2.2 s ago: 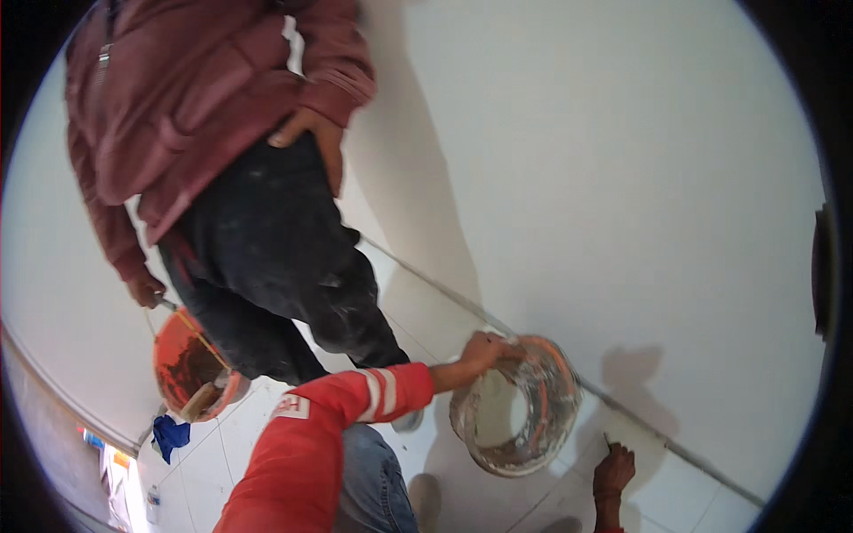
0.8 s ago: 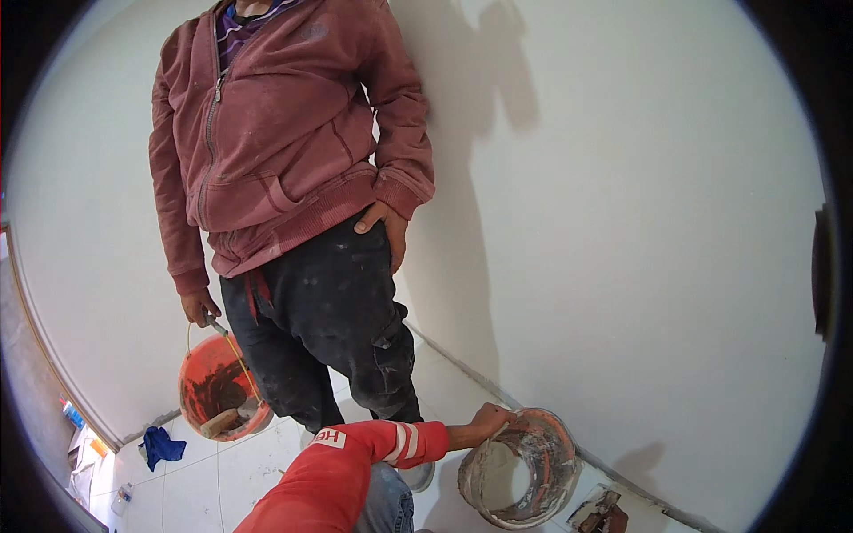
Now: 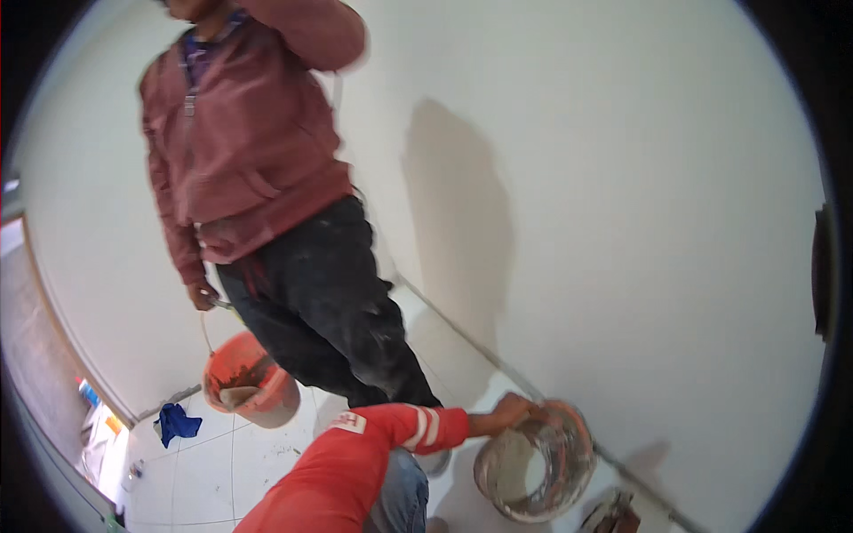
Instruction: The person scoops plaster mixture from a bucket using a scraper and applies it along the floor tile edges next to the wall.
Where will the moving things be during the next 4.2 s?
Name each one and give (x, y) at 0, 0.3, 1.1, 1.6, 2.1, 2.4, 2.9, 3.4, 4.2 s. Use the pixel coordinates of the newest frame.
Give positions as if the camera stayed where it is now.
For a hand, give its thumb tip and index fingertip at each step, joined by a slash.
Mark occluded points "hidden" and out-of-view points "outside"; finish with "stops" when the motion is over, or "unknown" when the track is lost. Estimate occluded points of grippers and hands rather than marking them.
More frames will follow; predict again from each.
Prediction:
small flat plaster scraper: (606, 513) (637, 502) (604, 508) (624, 491) (597, 512) (587, 496) (589, 501) (604, 498) (590, 498)
left hand: (542, 417)/(538, 418) (518, 400)/(520, 404) (518, 399)/(518, 403) (512, 399)/(514, 403) (532, 407)/(534, 413) (535, 403)/(531, 410) (549, 408)/(536, 410) (539, 404)/(531, 408) (537, 406)/(530, 409)
right hand: (619, 513)/(613, 516) (640, 506)/(641, 507) (610, 515)/(609, 508) (625, 498)/(626, 492) (606, 515)/(601, 514) (603, 510)/(595, 510) (592, 520)/(586, 510) (604, 518)/(603, 505) (595, 513)/(597, 501)

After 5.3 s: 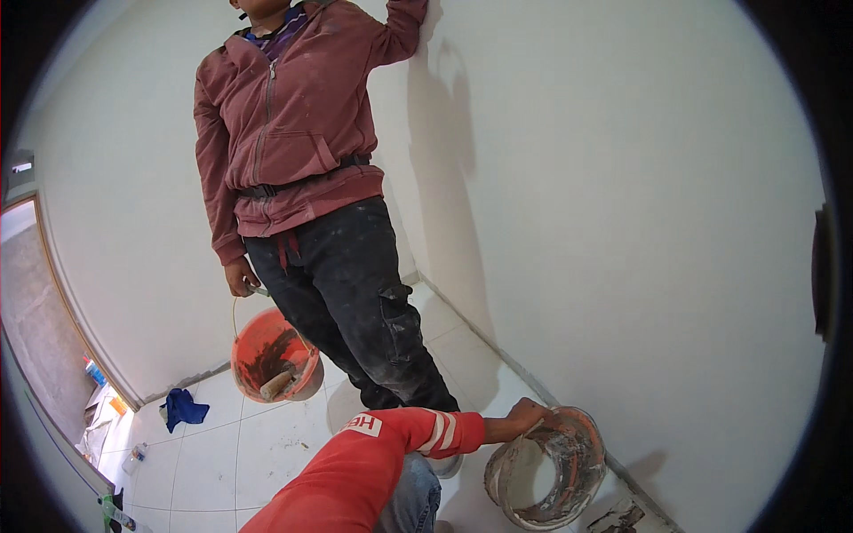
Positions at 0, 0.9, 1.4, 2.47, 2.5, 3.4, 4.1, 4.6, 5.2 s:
plaster-caked orange bucket: (545, 468) (546, 473) (545, 483) (538, 480) (538, 480) (538, 483) (530, 483) (526, 474) (534, 477)
small flat plaster scraper: (617, 517) (621, 523) outside (630, 524) (629, 521) (636, 521) outside outside (619, 523)
left hand: (548, 417)/(541, 424) (547, 420)/(543, 426) (532, 421)/(533, 426) (531, 419)/(530, 426) (532, 420)/(531, 426) (533, 420)/(530, 428) (516, 419)/(515, 426) (524, 412)/(529, 420) (535, 414)/(536, 423)
right hand: outside/(621, 525) (628, 529)/(630, 525) outside outside/(627, 531) outside/(629, 527) (636, 531)/(635, 524) outside outside outside/(623, 527)

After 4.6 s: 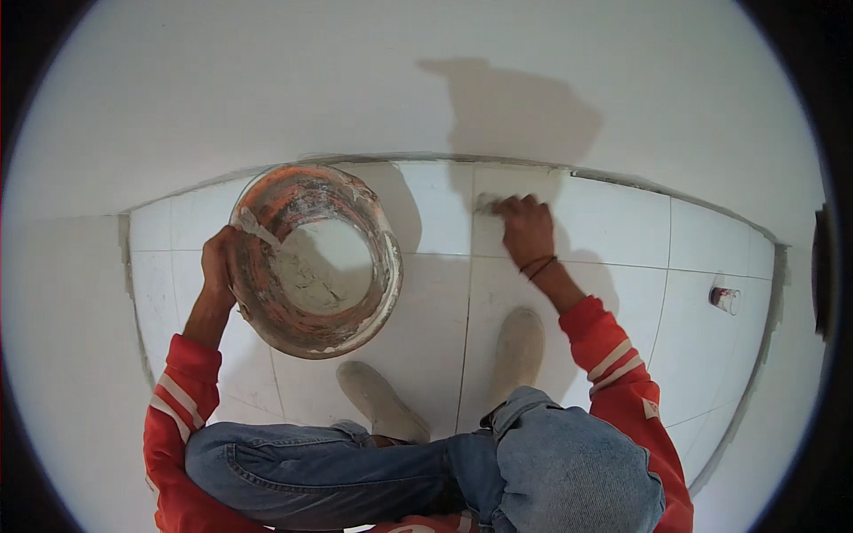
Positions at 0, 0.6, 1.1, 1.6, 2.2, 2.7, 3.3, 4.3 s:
small flat plaster scraper: (493, 207) (472, 199) (454, 189) (456, 195) (416, 200) (459, 196) (503, 198) (574, 190)
right hand: (512, 218)/(501, 212) (491, 206)/(482, 199) (467, 204)/(453, 191) (464, 215)/(451, 199) (432, 205)/(418, 207) (471, 203)/(462, 200) (522, 205)/(506, 202) (577, 204)/(571, 184)

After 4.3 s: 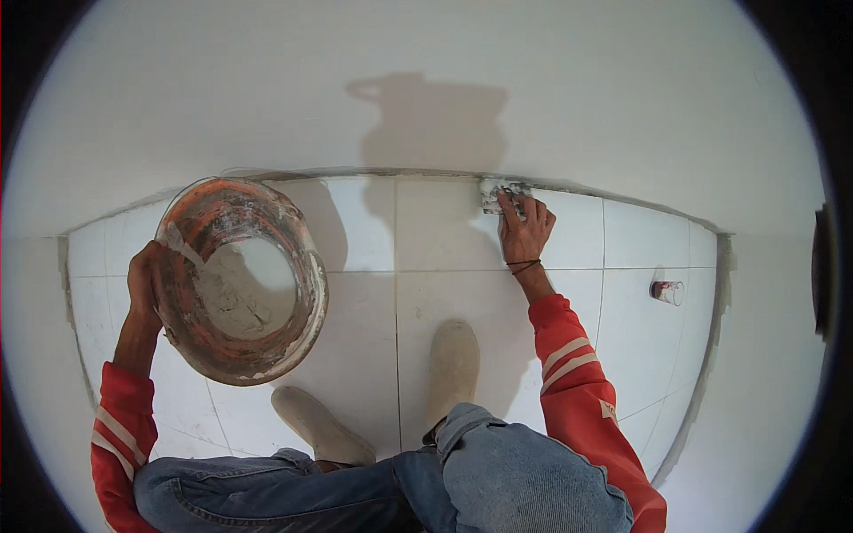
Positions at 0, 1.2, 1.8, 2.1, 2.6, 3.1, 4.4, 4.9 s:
small flat plaster scraper: (504, 196) (434, 206) (533, 195) (437, 199) (482, 196) (478, 194) (440, 202) (427, 218)
right hand: (507, 210)/(500, 191) (449, 225)/(446, 215) (536, 212)/(537, 208) (455, 214)/(451, 204) (488, 210)/(478, 192) (484, 209)/(472, 189) (446, 211)/(435, 196) (438, 235)/(423, 219)

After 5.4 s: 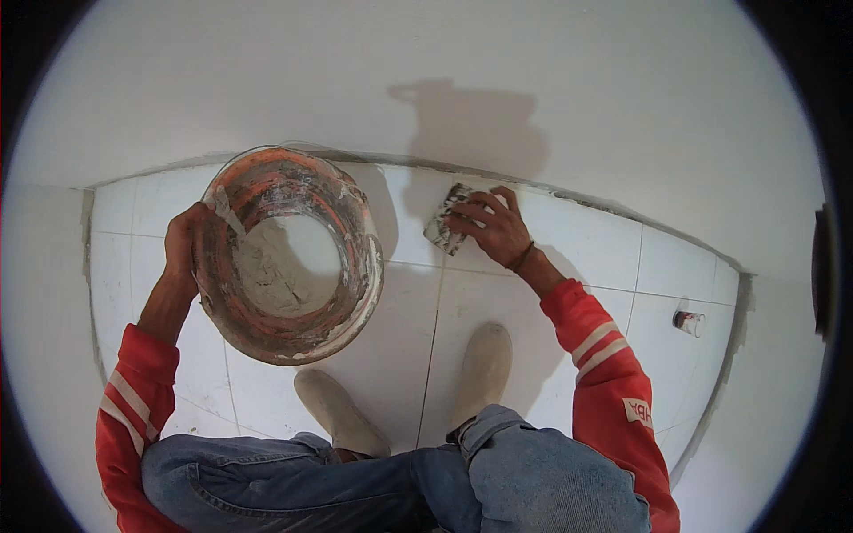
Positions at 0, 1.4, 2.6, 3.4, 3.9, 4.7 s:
small flat plaster scraper: (450, 219) (284, 253) (573, 224) (561, 206) (554, 206) (576, 251)
left hand: (203, 208)/(221, 208) (256, 202)/(260, 199) (200, 200)/(211, 204) (206, 185)/(225, 175) (201, 194)/(220, 186) (201, 192)/(222, 183)
right hand: (471, 225)/(451, 221) (287, 259)/(295, 249) (571, 240)/(566, 224) (567, 230)/(559, 215) (565, 231)/(556, 215) (578, 256)/(582, 250)

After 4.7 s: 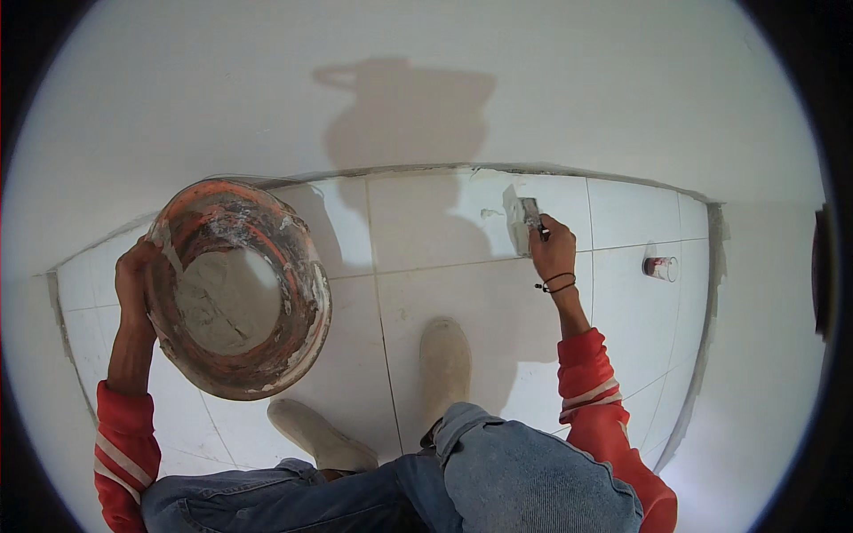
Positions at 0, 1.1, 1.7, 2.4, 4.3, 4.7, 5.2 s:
small flat plaster scraper: (528, 223) (488, 203) (493, 192) (483, 213) (414, 184) (503, 204) (518, 187)
right hand: (531, 227)/(534, 221) (502, 218)/(500, 209) (496, 212)/(488, 195) (504, 220)/(490, 211) (430, 203)/(426, 189) (510, 217)/(505, 203) (523, 206)/(516, 190)

